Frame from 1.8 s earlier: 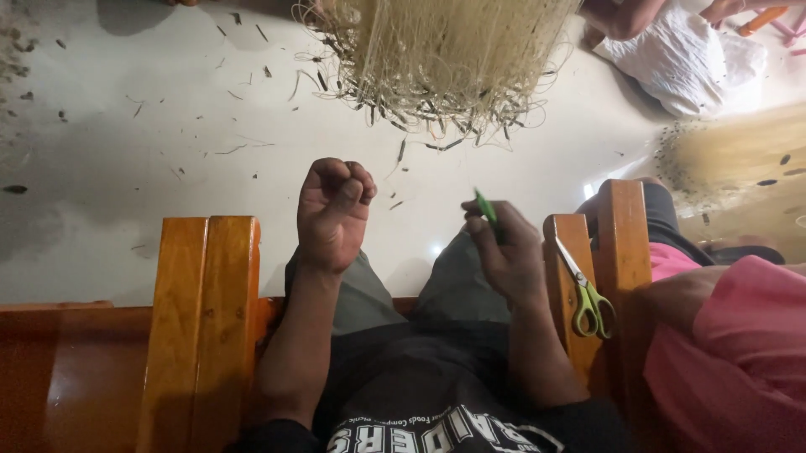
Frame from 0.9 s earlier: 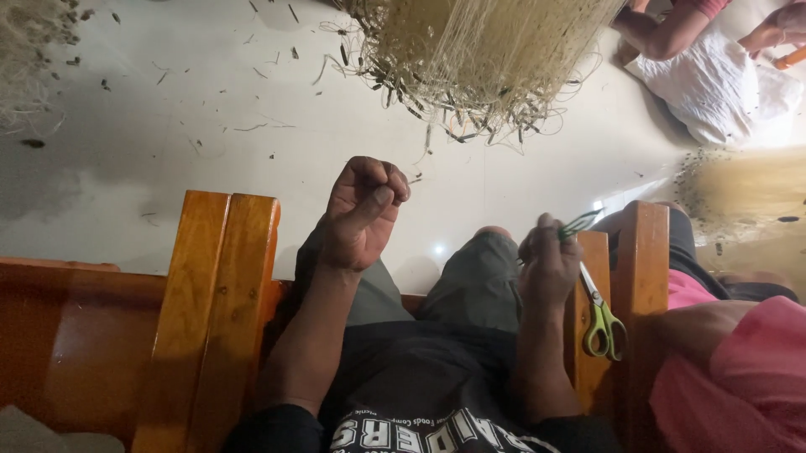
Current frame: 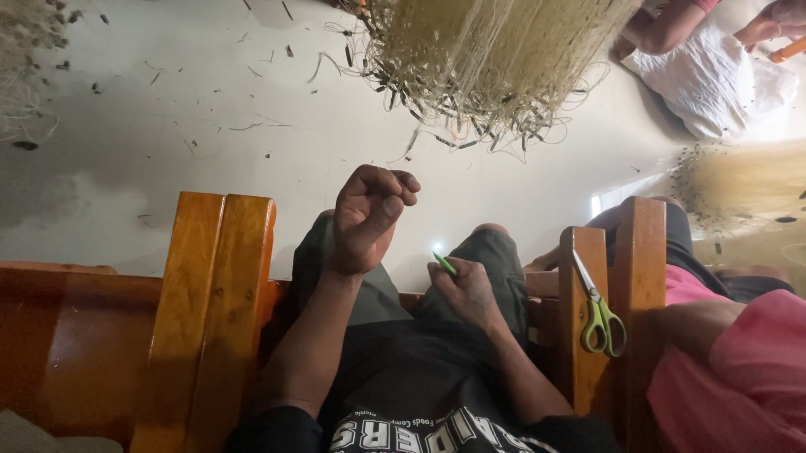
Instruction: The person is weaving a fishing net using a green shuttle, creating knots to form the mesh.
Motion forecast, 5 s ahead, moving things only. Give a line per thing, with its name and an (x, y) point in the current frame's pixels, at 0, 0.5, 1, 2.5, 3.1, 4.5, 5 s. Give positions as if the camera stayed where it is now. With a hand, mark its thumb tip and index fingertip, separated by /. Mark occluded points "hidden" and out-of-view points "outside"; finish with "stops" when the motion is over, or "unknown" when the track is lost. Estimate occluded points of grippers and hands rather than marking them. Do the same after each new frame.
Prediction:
green plastic netting shuttle: (448, 267) (486, 282) (528, 196) (497, 235) (479, 216) (437, 291) (457, 199)
left hand: (397, 204)/(394, 194) (410, 198)/(389, 184) (383, 166)/(377, 172) (416, 143)/(381, 133) (378, 135)/(387, 139) (449, 189)/(415, 165) (410, 184)/(400, 165)
right hand: (431, 272)/(443, 289) (468, 280)/(481, 297) (529, 220)/(518, 158) (482, 249)/(475, 258) (497, 221)/(468, 208) (433, 304)/(426, 284) (464, 201)/(459, 186)

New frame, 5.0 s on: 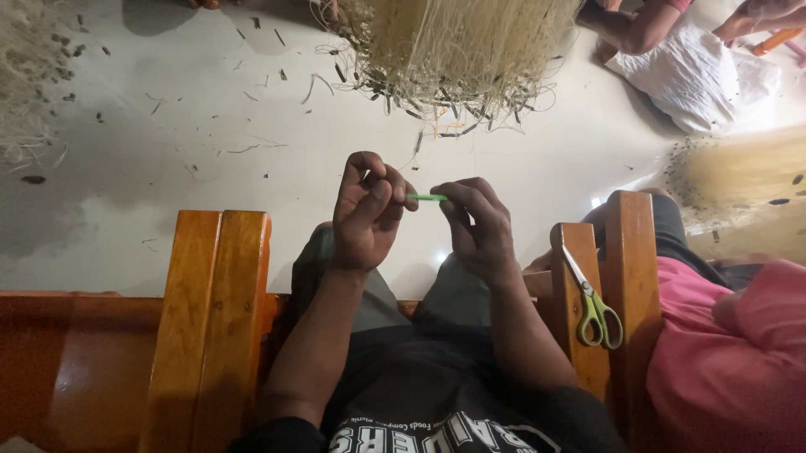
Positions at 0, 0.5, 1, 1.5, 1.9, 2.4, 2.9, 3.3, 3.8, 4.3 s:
green plastic netting shuttle: (436, 198) (597, 265) (452, 246) (424, 264) (421, 271) (521, 238) (471, 339) (454, 181) (418, 200) (536, 203)
left hand: (389, 186)/(378, 169) (387, 185)/(370, 177) (377, 203)/(367, 189) (385, 214)/(382, 203) (389, 220)/(390, 207) (381, 209)/(378, 205) (417, 207)/(382, 198) (388, 183)/(374, 193) (414, 180)/(406, 187) (393, 172)/(378, 170)
right hand: (443, 199)/(437, 185) (581, 267)/(548, 247) (434, 250)/(433, 261) (407, 273)/(408, 286) (405, 275)/(413, 293) (493, 237)/(488, 258) (470, 350)/(465, 325) (459, 177)/(464, 161) (423, 212)/(426, 182) (526, 224)/(529, 203)

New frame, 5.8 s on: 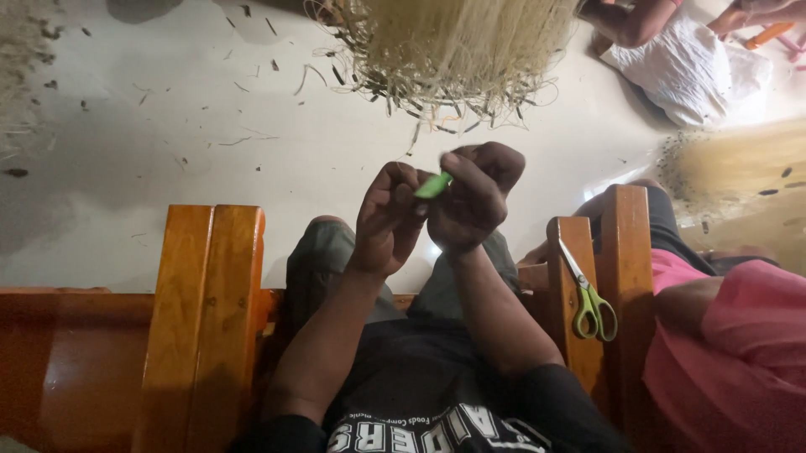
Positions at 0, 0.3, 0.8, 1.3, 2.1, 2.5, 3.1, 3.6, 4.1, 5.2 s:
green plastic netting shuttle: (436, 185) (408, 316) (446, 191) (449, 227) (462, 222) (519, 220) (441, 242) (486, 240) (463, 213) (554, 194)
left hand: (404, 186)/(411, 182) (406, 173)/(396, 159) (403, 183)/(385, 169) (404, 177)/(388, 175) (383, 199)/(371, 186) (384, 200)/(374, 187) (388, 210)/(386, 199) (383, 212)/(370, 203) (393, 196)/(378, 195) (400, 173)/(381, 164)
right hand: (419, 176)/(452, 158) (382, 291)/(390, 301) (454, 202)/(447, 186) (446, 223)/(442, 211) (447, 225)/(439, 240) (490, 223)/(487, 242) (418, 244)/(424, 269) (459, 233)/(469, 260) (466, 205)/(465, 191) (541, 211)/(537, 189)

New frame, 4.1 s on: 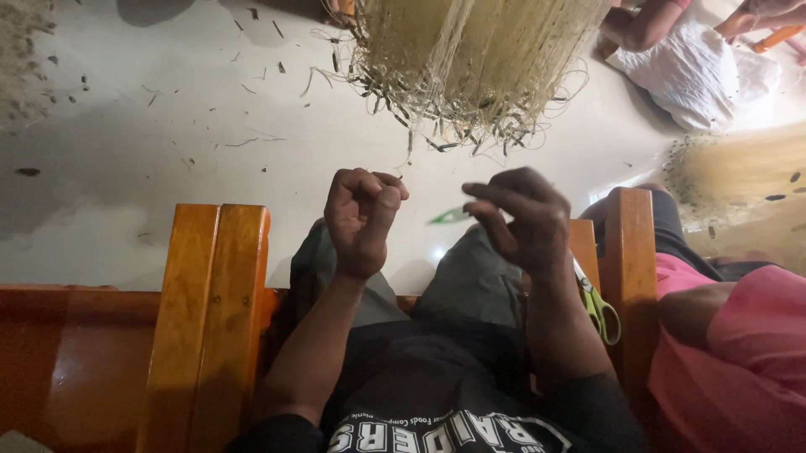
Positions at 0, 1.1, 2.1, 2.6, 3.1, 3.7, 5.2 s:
green plastic netting shuttle: (463, 213) (554, 195) (423, 181) (439, 201) (402, 270) (437, 219) (476, 225)
left hand: (394, 196)/(379, 195) (401, 173)/(382, 164) (352, 178)/(361, 186) (401, 190)/(403, 189) (421, 205)/(394, 184) (400, 189)/(385, 177) (389, 216)/(381, 205)
right hand: (467, 205)/(466, 192) (541, 211)/(537, 189) (432, 183)/(426, 178) (425, 190)/(437, 187) (400, 282)/(399, 261) (426, 222)/(429, 198) (458, 230)/(452, 208)

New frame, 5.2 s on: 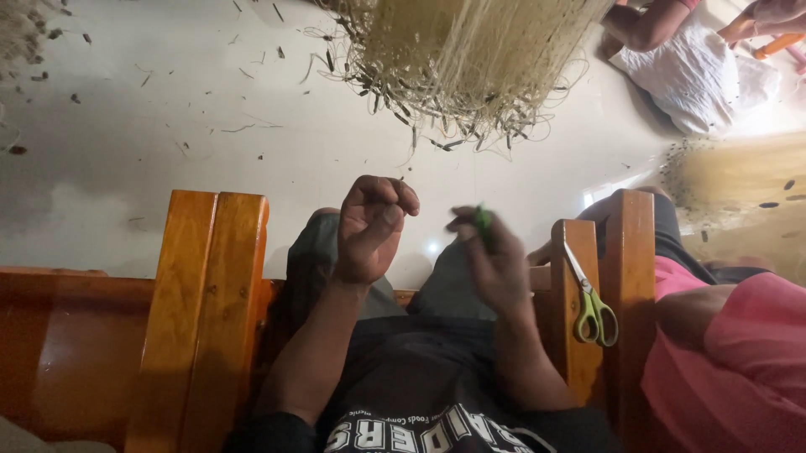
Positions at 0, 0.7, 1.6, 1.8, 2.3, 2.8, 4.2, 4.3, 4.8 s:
green plastic netting shuttle: (484, 223) (465, 266) (476, 223) (481, 181) (430, 197) (555, 196) (432, 167) (436, 173) (541, 264)
left hand: (395, 211)/(389, 199) (389, 218)/(392, 209) (409, 194)/(390, 199) (388, 178)/(370, 182) (419, 181)/(409, 183) (406, 165)/(393, 168) (354, 179)/(361, 179) (361, 179)/(369, 180) (398, 183)/(389, 174)
right hand: (465, 227)/(460, 204) (441, 258)/(427, 252) (470, 228)/(457, 193) (456, 181)/(443, 179) (419, 214)/(432, 177) (537, 214)/(534, 189) (432, 167)/(440, 148) (438, 187)/(473, 144) (558, 302)/(570, 284)

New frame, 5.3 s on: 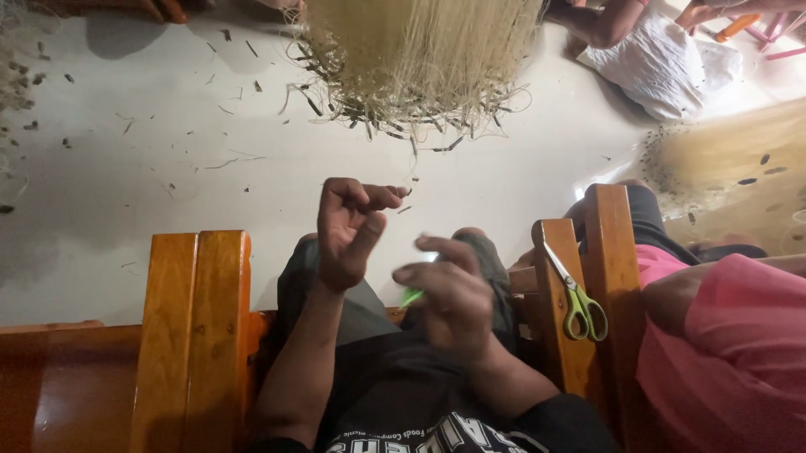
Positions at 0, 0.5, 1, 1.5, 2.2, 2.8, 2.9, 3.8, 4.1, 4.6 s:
green plastic netting shuttle: (414, 294) (417, 234) (405, 232) (476, 210) (398, 272) (411, 268) (411, 271) (436, 183) (408, 193) (399, 220)
left hand: (385, 216)/(366, 200) (351, 204)/(332, 197) (361, 203)/(345, 201) (333, 200)/(318, 191) (331, 215)/(322, 203) (325, 226)/(312, 219) (323, 227)/(304, 220) (336, 201)/(327, 209) (352, 199)/(344, 205) (366, 183)/(357, 189)
right hand: (411, 299)/(401, 280) (417, 240)/(404, 206) (393, 245)/(402, 198) (462, 216)/(458, 202) (385, 283)/(396, 297) (398, 281)/(413, 291) (400, 281)/(415, 291) (407, 185)/(412, 162) (396, 202)/(409, 168) (405, 230)/(395, 216)

